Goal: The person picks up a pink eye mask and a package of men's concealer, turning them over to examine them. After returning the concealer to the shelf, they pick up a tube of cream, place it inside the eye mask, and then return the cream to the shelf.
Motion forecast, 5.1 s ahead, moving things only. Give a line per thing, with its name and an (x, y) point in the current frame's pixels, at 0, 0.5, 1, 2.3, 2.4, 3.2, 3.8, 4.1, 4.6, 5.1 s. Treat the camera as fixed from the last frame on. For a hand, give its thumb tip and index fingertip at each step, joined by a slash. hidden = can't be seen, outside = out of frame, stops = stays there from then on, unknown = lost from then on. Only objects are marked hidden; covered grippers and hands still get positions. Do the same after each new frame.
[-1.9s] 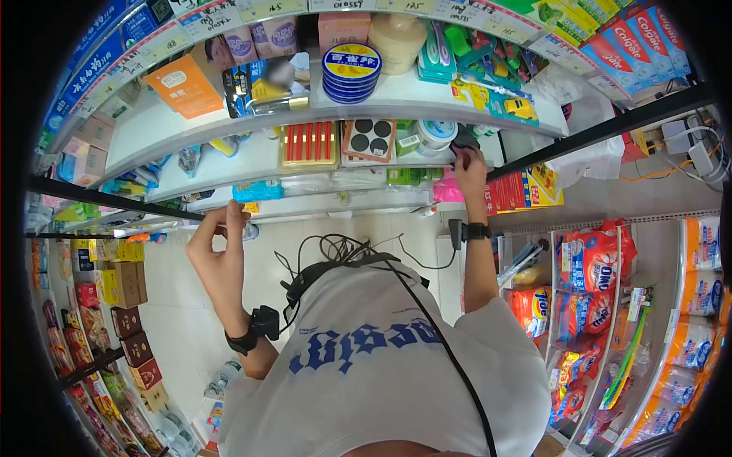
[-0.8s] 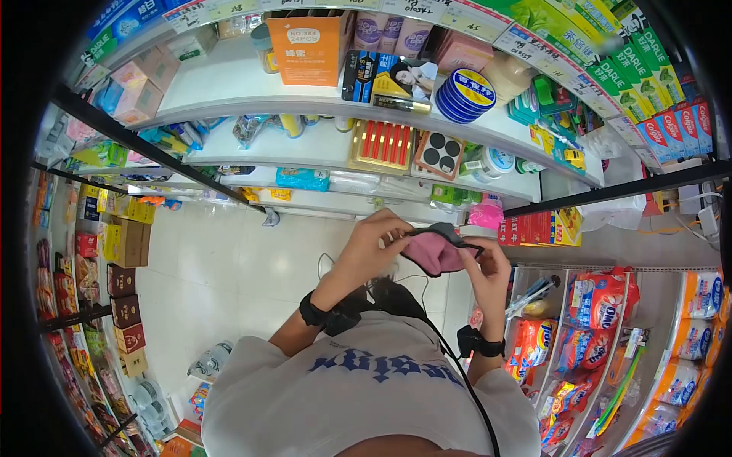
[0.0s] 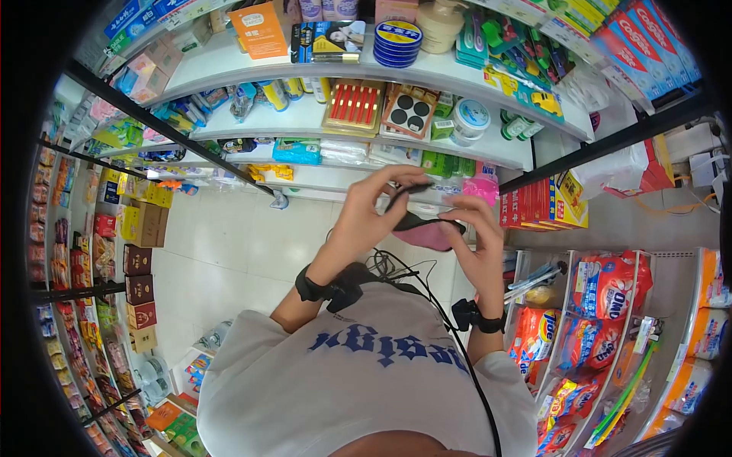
pink cloth with black trim (eye mask): (426, 228) (476, 251) (478, 280) (409, 212) (380, 199) (372, 163) (412, 132) (401, 160) (425, 164) (313, 122)
men's concealer blister package: (328, 42) (328, 42) (328, 42) (328, 42) (328, 42) (328, 42) (329, 32) (401, 92) (388, 132) (301, 145)
left hand: (407, 199)/(420, 167) (476, 255)/(490, 222) (484, 260)/(489, 232) (408, 215)/(415, 198) (380, 192)/(381, 176) (318, 58)/(315, 35) (332, 58)/(339, 37) (396, 141)/(417, 118) (384, 143)/(361, 112) (304, 139)/(305, 118)
right hand: (446, 224)/(449, 209) (484, 247)/(492, 228) (493, 273)/(493, 259) (415, 202)/(415, 181) (389, 202)/(388, 182) (384, 161)/(383, 143) (431, 128)/(421, 121) (419, 119)/(406, 108) (413, 129)/(408, 125) (319, 165)/(313, 116)

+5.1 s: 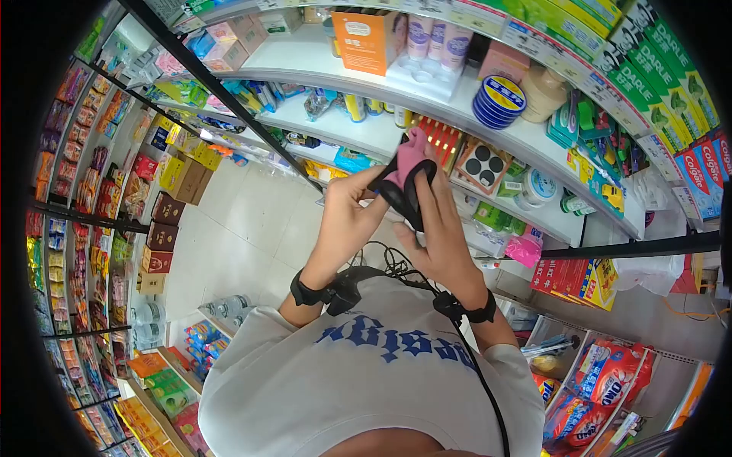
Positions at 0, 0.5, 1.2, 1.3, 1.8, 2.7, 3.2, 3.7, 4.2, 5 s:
pink cloth with black trim (eye mask): (407, 175) (346, 188) (317, 149) (350, 159) (391, 237) (417, 244) (421, 239) (455, 192) (407, 197) (436, 211)
men's concealer blister package: (383, 186) (311, 174) (307, 162) (316, 172) (361, 186) (379, 185) (371, 185) (407, 166) (382, 225) (364, 163)
left hand: (391, 187)/(397, 165) (296, 172)/(302, 164) (307, 161)/(329, 156) (310, 162)/(334, 156) (330, 151)/(370, 165) (336, 140)/(392, 159) (316, 145)/(378, 147) (376, 174)/(391, 140) (379, 162)/(424, 175) (325, 119)/(384, 116)
right hand: (400, 220)/(409, 170) (323, 186)/(331, 177) (306, 178)/(320, 135) (330, 177)/(352, 148) (391, 194)/(379, 189) (415, 228)/(411, 208) (408, 230)/(407, 220) (428, 217)/(450, 185) (397, 217)/(406, 166) (461, 199)/(454, 184)

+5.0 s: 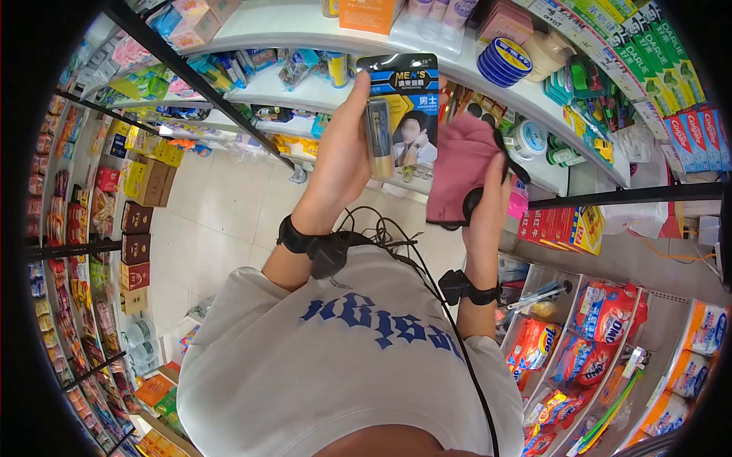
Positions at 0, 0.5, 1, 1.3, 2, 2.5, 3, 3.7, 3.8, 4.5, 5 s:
pink cloth with black trim (eye mask): (463, 167) (442, 205) (450, 192) (457, 183) (485, 160) (508, 164) (486, 170) (488, 179) (488, 179) (488, 182) (486, 186)
men's concealer blister package: (398, 119) (423, 137) (442, 120) (457, 106) (476, 132) (464, 124) (453, 119) (448, 115) (449, 115) (448, 119) (447, 121)
left hand: (361, 69)/(419, 70) (389, 87)/(419, 92) (410, 94)/(426, 90) (440, 129)/(429, 82) (455, 143)/(464, 112) (451, 136)/(461, 127) (424, 116)/(442, 112) (393, 101)/(434, 99) (391, 99)/(432, 96) unknown
right hand: (493, 153)/(475, 140) (439, 169)/(434, 162) (457, 154)/(447, 155) (479, 150)/(471, 136) (477, 144)/(483, 121) (487, 147)/(486, 138) (430, 176)/(487, 133) (439, 177)/(487, 137) (437, 180)/(484, 138) (433, 186)/(483, 145) (432, 189)/(481, 148)

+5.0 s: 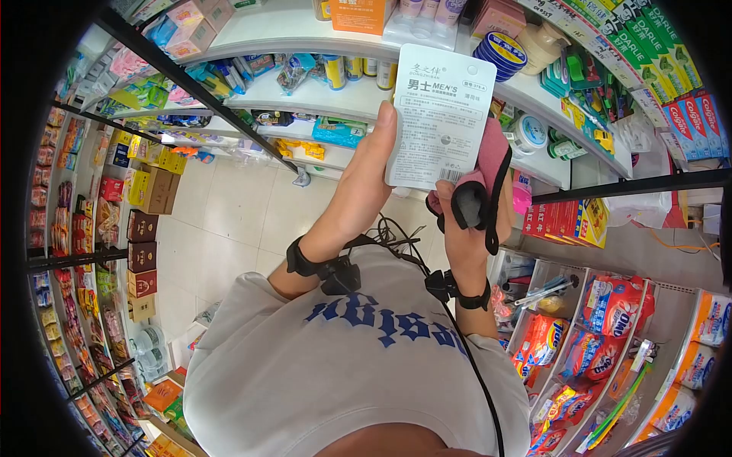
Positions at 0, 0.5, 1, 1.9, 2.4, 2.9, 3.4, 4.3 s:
pink cloth with black trim (eye mask): (483, 181) (481, 183) (483, 184) (482, 180) (480, 179) (473, 131) (497, 209) (506, 209)
men's concealer blister package: (440, 118) (438, 120) (442, 121) (443, 117) (442, 118) (491, 174) (476, 155) (486, 155)
left hand: (383, 105)/(426, 98) (380, 110)/(426, 103) (393, 112)/(432, 105) (404, 109)/(439, 113) (432, 141)/(443, 120) (469, 221)/(491, 142) (459, 199)/(482, 136) (469, 206)/(471, 114)
right hand: (429, 186)/(477, 143) (428, 188)/(475, 147) (431, 186)/(480, 145) (434, 179)/(487, 135) (434, 175)/(486, 133) (459, 182)/(464, 167) (507, 182)/(504, 155) (520, 176)/(522, 151)

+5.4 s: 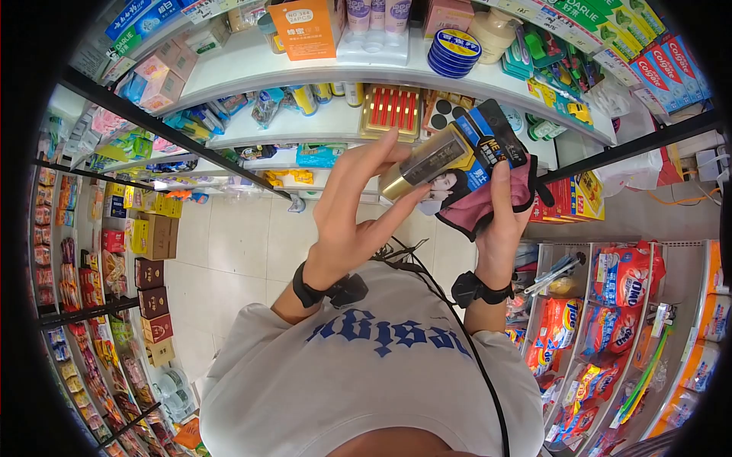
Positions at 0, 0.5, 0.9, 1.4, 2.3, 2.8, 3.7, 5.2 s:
pink cloth with black trim (eye mask): (483, 203) (479, 200) (490, 199) (491, 199) (520, 168) (506, 170) (481, 174) (469, 188)
men's concealer blister package: (455, 159) (458, 160) (453, 159) (456, 161) (459, 161) (463, 163) (432, 153) (352, 123)
left hand: (416, 192)/(391, 130) (418, 192)/(407, 154) (408, 177)/(386, 124) (406, 168)/(386, 125) (428, 194)/(417, 134) (430, 199)/(421, 138) (417, 177)/(403, 127) (344, 152)/(383, 110)
right hand: (499, 169)/(504, 141) (497, 164)/(505, 141) (498, 166)/(504, 140) (497, 166)/(503, 139) (505, 150)/(503, 127) unknown

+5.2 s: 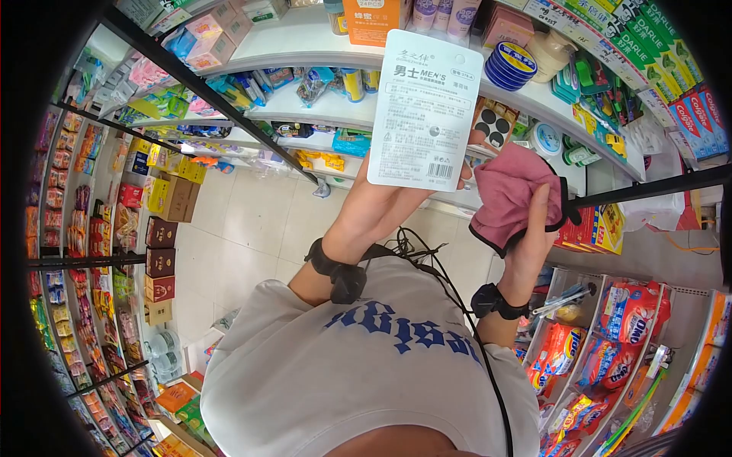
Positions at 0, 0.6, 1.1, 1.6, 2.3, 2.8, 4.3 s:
pink cloth with black trim (eye mask): (515, 195) (513, 191) (514, 189) (516, 191) (545, 209) (545, 252) (418, 169)
men's concealer blister package: (424, 111) (419, 105) (421, 102) (432, 101) (489, 122) (581, 203) (280, 32)
left hand: (416, 136)/(452, 106) (406, 132)/(455, 103) (407, 129)/(458, 101) (418, 126)/(467, 102) (487, 150)/(512, 123) (550, 202)/(576, 180) (270, 33)/(266, 27)
right hand: (541, 190)/(532, 166) (539, 184)/(532, 163) (536, 181)/(531, 159) (538, 178)/(531, 158) (562, 201)/(560, 180) (585, 217)/(563, 196) (428, 145)/(434, 148)

